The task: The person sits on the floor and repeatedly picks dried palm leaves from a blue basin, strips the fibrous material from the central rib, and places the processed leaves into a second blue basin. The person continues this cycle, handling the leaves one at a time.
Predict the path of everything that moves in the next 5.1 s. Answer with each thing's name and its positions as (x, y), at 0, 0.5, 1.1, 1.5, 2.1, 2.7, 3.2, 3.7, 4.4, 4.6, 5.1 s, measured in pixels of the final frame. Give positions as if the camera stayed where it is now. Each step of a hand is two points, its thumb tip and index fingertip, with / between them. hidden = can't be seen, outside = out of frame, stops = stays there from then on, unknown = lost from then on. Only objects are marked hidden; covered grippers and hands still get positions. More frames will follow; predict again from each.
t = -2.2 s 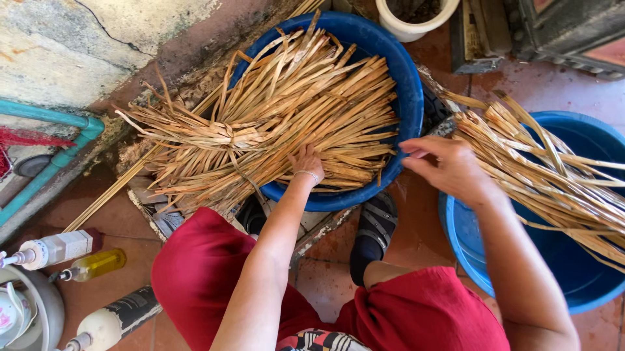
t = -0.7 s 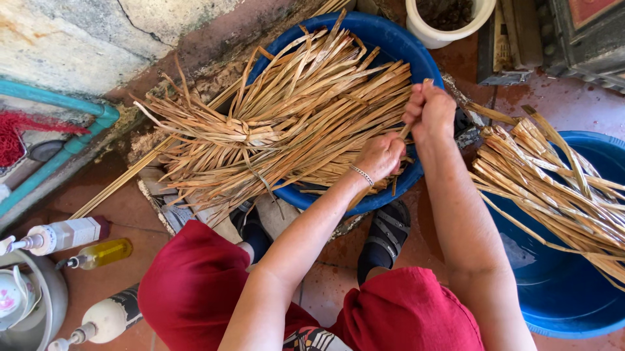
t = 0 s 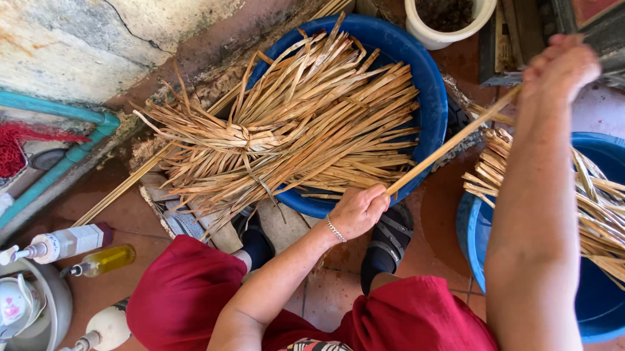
bunch of dried palm leaves: (444, 148) (434, 136) (402, 176) (393, 161) (399, 156) (426, 140) (460, 146) (449, 139) (393, 177) (390, 165) (390, 170)
left hand: (386, 196)/(381, 205) (328, 181)/(333, 166) (334, 170)/(332, 162) (337, 184)/(337, 178) (400, 135)/(402, 139) (401, 165)/(402, 179) (369, 209)/(365, 219) (335, 166)/(339, 161) (352, 152)/(352, 155) (356, 171)/(357, 172) (402, 127)/(403, 134)
right hand: (575, 46)/(557, 44) (537, 74)/(513, 78) (441, 119)/(424, 121) (442, 117)/(427, 111) (424, 106)/(413, 110) (516, 54)/(500, 58) (618, 54)/(602, 52) (542, 81)/(519, 80) (435, 111)/(417, 116) (438, 107)/(423, 102) (415, 110)/(403, 111)

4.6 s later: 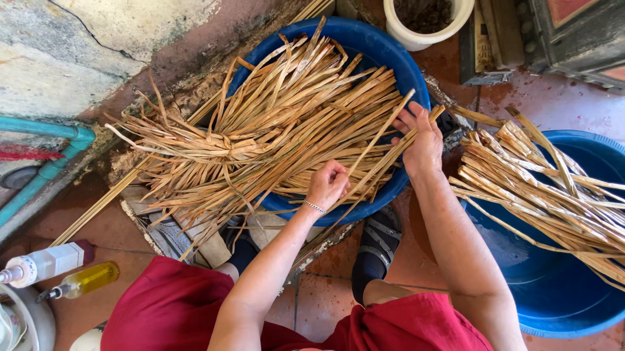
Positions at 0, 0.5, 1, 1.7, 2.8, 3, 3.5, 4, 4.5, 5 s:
bunch of dried palm leaves: (379, 170) (379, 175) (411, 136) (454, 141) (378, 188) (382, 173) (380, 161) (422, 100) (426, 118) (435, 143)
left hand: (346, 176)/(346, 178) (389, 131)/(390, 139) (399, 153)/(397, 164) (344, 216)/(341, 224) (342, 167)/(338, 170) (348, 185)/(347, 177) (394, 112)/(389, 107) (421, 105)/(411, 110) (400, 147)/(393, 155) (361, 203)/(358, 202)
right hand: (424, 111)/(410, 106) (402, 115)/(390, 117) (456, 76)/(446, 81) (599, 58)/(586, 61) (407, 128)/(392, 129) (418, 114)/(406, 112) (404, 96)/(394, 96) (472, 33)/(462, 39) (515, 35)/(508, 37) (559, 68)/(549, 74)

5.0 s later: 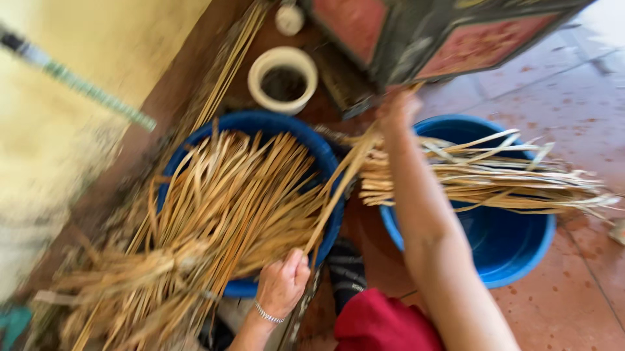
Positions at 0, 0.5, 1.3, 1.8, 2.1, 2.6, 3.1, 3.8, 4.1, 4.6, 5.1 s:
bunch of dried palm leaves: (344, 180) (342, 183) (320, 239) (321, 241) (320, 241) (294, 229) (296, 231) (301, 192) (319, 189) (345, 181) (323, 213)
left hand: (304, 262)/(302, 262) (264, 248)/(269, 238) (265, 224)/(262, 215) (269, 232)/(259, 223) (267, 224)/(263, 225) (283, 253)/(278, 248) (295, 205)/(296, 203) (300, 216)/(308, 228) (300, 255)/(306, 271) (289, 287)/(293, 293) (265, 225)/(263, 216)
right hand: (401, 87)/(398, 94) (365, 114)/(354, 117) (319, 164)/(315, 171) (316, 179)/(317, 180) (317, 180)/(312, 186) (313, 172)/(302, 167) (292, 182)/(285, 183) (314, 121)/(307, 126) (358, 97)/(350, 98) (406, 72)/(404, 80) (327, 133)/(319, 141)

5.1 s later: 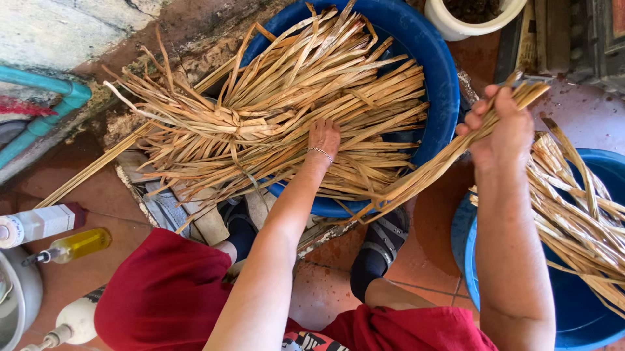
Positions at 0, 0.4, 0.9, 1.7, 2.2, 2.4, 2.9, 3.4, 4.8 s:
bunch of dried palm leaves: (430, 171) (401, 186) (391, 169) (392, 167) (429, 137) (426, 147) (451, 151) (471, 146) (388, 167)
left hand: (331, 139)/(334, 129) (344, 152)/(339, 151) (349, 196)/(346, 191) (420, 109)/(414, 105) (419, 151)/(419, 167) (408, 172)/(406, 188) (368, 230)/(363, 244) (327, 181)/(311, 191) (376, 147)/(370, 130)
right hand: (512, 85)/(492, 90) (437, 115)/(419, 122) (443, 107)/(426, 105) (432, 92)/(423, 94) (474, 74)/(462, 77) (496, 68)/(485, 70) (556, 71)/(544, 73) (568, 70)/(547, 74) (420, 113)/(413, 106)

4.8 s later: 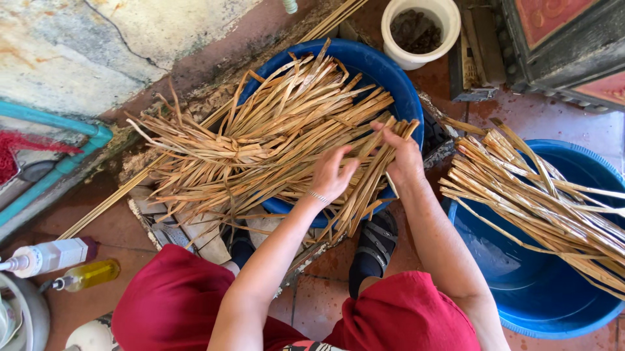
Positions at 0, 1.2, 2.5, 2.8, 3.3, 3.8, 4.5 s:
bunch of dried palm leaves: (369, 175) (412, 154) (403, 186) (383, 181) (378, 167) (378, 156) (422, 122)
left hand: (357, 159)/(351, 146) (366, 203)/(360, 209) (336, 160)/(336, 159) (343, 171)/(344, 166) (369, 154)/(370, 148) (379, 137)/(373, 139) (367, 188)/(363, 193)
right hand: (389, 128)/(383, 123) (478, 81)/(469, 83) (416, 117)/(417, 114) (408, 125)/(402, 128) (385, 124)/(383, 123) (397, 104)/(389, 108) (522, 41)/(511, 44)

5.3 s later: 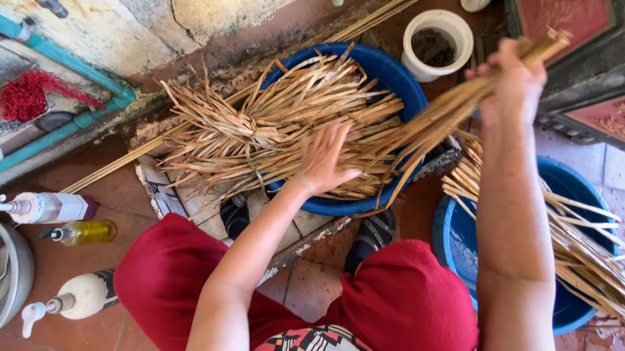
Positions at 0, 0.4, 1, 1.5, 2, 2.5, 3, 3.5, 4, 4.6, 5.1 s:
bunch of dried palm leaves: (449, 112) (401, 65) (363, 89) (450, 134) (553, 234) (518, 234) (518, 234) (518, 234) hidden hidden hidden
single dried palm leaf: hidden hidden hidden hidden hidden hidden hidden (345, 178) (378, 178) (417, 161) (416, 169)
left hand: (360, 177)/(346, 122) (398, 99)/(394, 94) (401, 49)/(407, 43) (369, 61)/(379, 62) (467, 171)/(466, 166) (361, 168)/(361, 163) (320, 176)/(323, 166) (318, 190)/(320, 182) (406, 154)/(402, 158) (404, 175)/(401, 177) (383, 198)/(379, 202)
right hand: (504, 46)/(510, 46) (433, 68)/(459, 10) (346, 167)/(345, 151) (573, 206)/(584, 184) outside (469, 223)/(501, 184) (376, 183)/(375, 178) (408, 150)/(400, 149) (412, 140)/(402, 138) (452, 106)/(448, 109) (477, 97)/(471, 100)

